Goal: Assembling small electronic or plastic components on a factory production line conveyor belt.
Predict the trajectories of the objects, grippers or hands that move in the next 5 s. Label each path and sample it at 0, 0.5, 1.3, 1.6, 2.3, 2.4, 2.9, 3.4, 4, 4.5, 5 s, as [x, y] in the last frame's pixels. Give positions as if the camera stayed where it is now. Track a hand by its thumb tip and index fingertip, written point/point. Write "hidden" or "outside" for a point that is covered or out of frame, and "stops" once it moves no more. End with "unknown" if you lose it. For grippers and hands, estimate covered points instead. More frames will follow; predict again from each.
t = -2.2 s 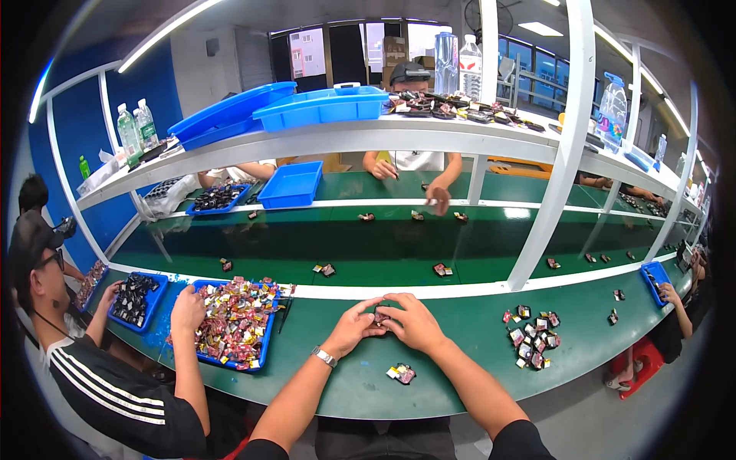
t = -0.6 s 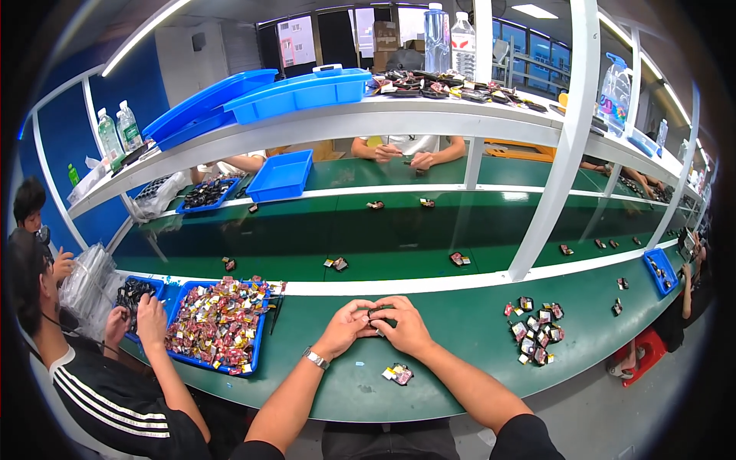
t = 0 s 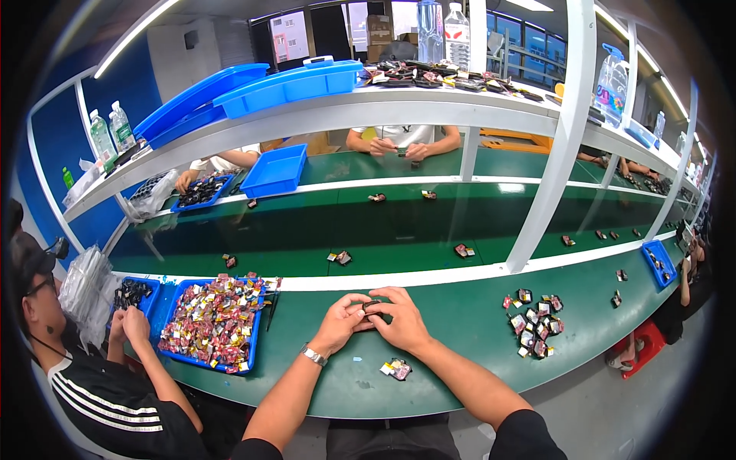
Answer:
small black housing with red circuit board: [370, 312] [374, 310] [373, 310] [372, 311] [378, 313] [379, 312] [385, 308] [382, 306] [418, 274] [445, 248] [445, 248]
small black housing with red circuit board: [342, 258] [342, 258] [342, 258] [342, 258] [342, 258] [342, 258] [342, 258] [342, 258] [342, 258] [339, 304] [370, 299]
left hand: [365, 311]/[368, 301] [364, 309]/[368, 300] [365, 307]/[369, 300] [365, 308]/[369, 301] [363, 307]/[368, 299] [363, 307]/[367, 299] [360, 309]/[364, 298] [360, 307]/[363, 295] [362, 306]/[367, 294] [356, 299]/[367, 296] [365, 308]/[376, 299]
right hand: [375, 317]/[370, 309] [373, 316]/[369, 308] [373, 314]/[372, 307] [373, 312]/[373, 306] [372, 312]/[373, 307] [372, 310]/[374, 306] [372, 312]/[372, 306] [368, 315]/[370, 299] [408, 257]/[417, 235] [393, 307]/[391, 281] [383, 324]/[377, 314]

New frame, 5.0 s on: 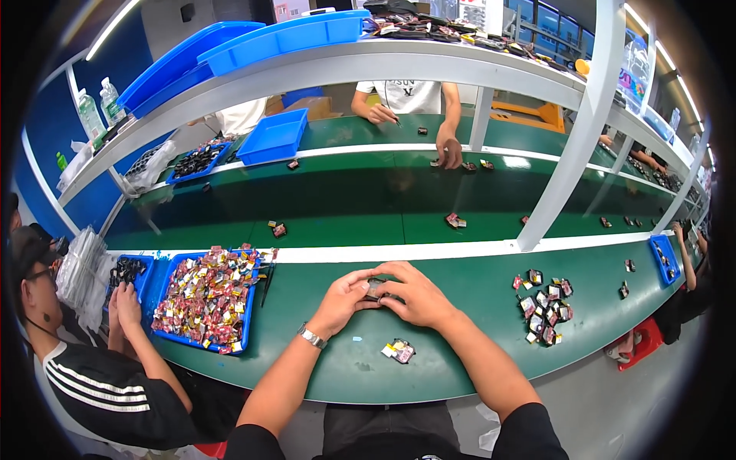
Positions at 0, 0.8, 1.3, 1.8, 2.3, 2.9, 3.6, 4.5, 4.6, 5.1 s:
left hand: [366, 283]/[378, 273] [376, 302]/[381, 281] [374, 301]/[381, 286] [370, 293]/[377, 280] stops
right hand: [386, 301]/[379, 291] [383, 299]/[383, 295] [380, 306]/[379, 302] [381, 296]/[382, 292] [378, 298]/[375, 289] [379, 296]/[374, 287] [378, 291]/[376, 281] stops

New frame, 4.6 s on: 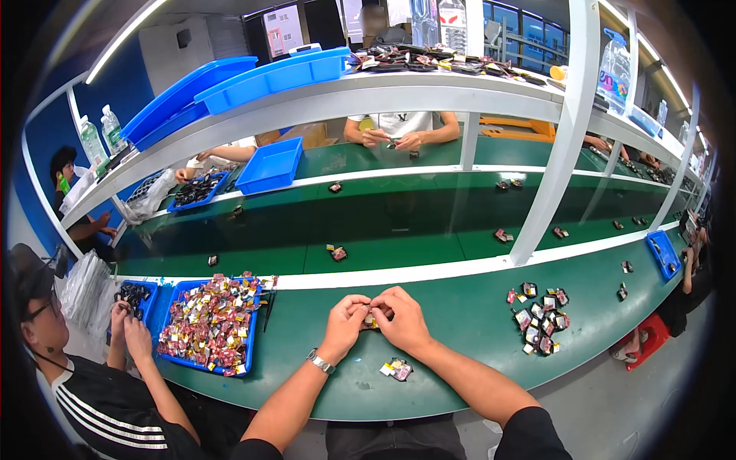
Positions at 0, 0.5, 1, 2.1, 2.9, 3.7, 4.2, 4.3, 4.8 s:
small black housing with red circuit board: [371, 315] [377, 308] [397, 246] [449, 239] stops
small black housing with red circuit board: [338, 252] [338, 252] [338, 252] [364, 314] [370, 311] stops
right hand: [376, 309]/[376, 305] [378, 309]/[380, 301] [401, 239]/[409, 235] [387, 314]/[377, 300] [377, 316]/[377, 313] [372, 314]/[367, 306] [370, 315]/[365, 307] [369, 316]/[364, 307] [372, 310]/[370, 303]

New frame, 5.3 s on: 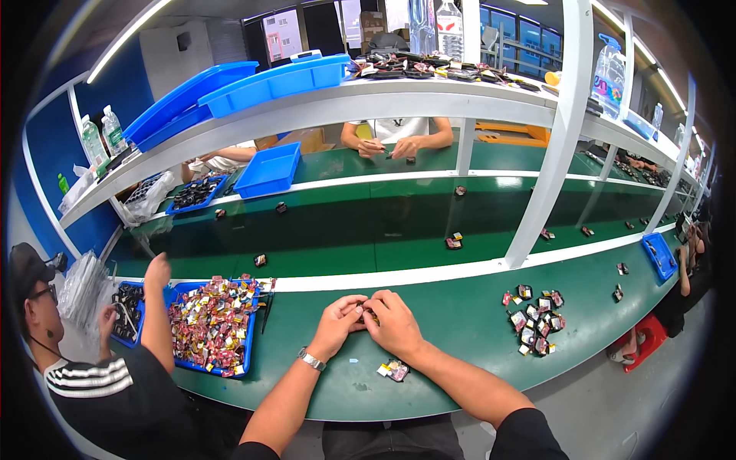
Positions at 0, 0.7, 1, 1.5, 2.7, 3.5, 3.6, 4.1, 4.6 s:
small black housing with red circuit board: [367, 312] [371, 313] [367, 313] [432, 254] stops
small black housing with red circuit board: [260, 260] [260, 260] [260, 260] [260, 260] [363, 320] stops
right hand: [368, 314]/[369, 305] [371, 310]/[373, 306] [371, 303]/[372, 298] [364, 252]/[365, 242] [384, 322]/[374, 308] [375, 317]/[374, 311] stops

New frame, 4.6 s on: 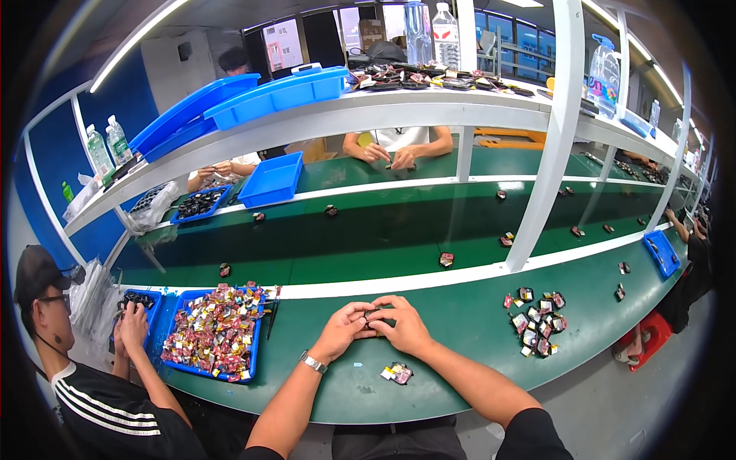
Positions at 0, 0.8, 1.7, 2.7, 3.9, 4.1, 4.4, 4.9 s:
small black housing with red circuit board: [369, 321] [369, 319] [368, 316] [372, 317] [386, 261] stops
small black housing with red board and yellow-white tabs: [398, 373] [398, 373] [398, 373] [398, 373] [398, 373] [398, 373] [388, 354] [374, 324]
left hand: [366, 318]/[373, 308] [362, 317]/[367, 307] [360, 317]/[365, 307] [362, 315]/[366, 305] [370, 320]/[374, 318] [389, 335]/[390, 331] [411, 356]/[409, 351] [369, 308]/[376, 309]
right hand: [374, 325]/[371, 318] [371, 325]/[366, 316] [370, 325]/[364, 316] [370, 320]/[371, 311] [398, 336]/[408, 312] [403, 389]/[414, 357] [411, 354]/[406, 338] [388, 324]/[373, 303]

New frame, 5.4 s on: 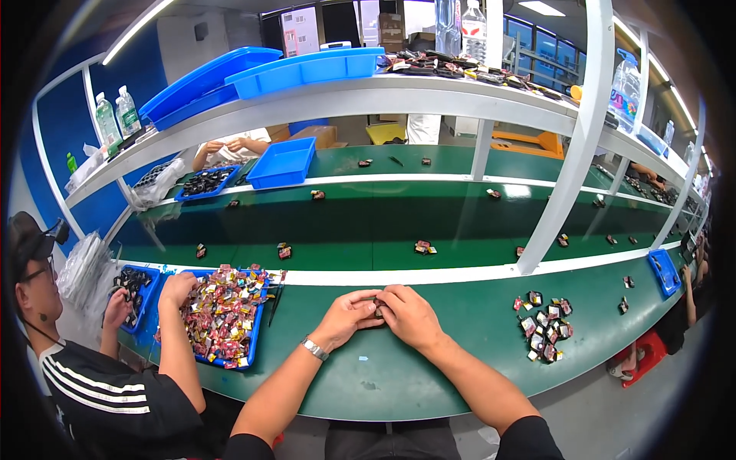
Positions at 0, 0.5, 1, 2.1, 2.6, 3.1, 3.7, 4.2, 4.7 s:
right hand: [384, 309]/[382, 297] [386, 308]/[382, 297] [387, 314]/[384, 307] [386, 313]/[382, 310] [384, 318]/[383, 315] [383, 315]/[381, 308] [378, 313]/[374, 305] [386, 308]/[383, 298] [384, 311]/[383, 300]

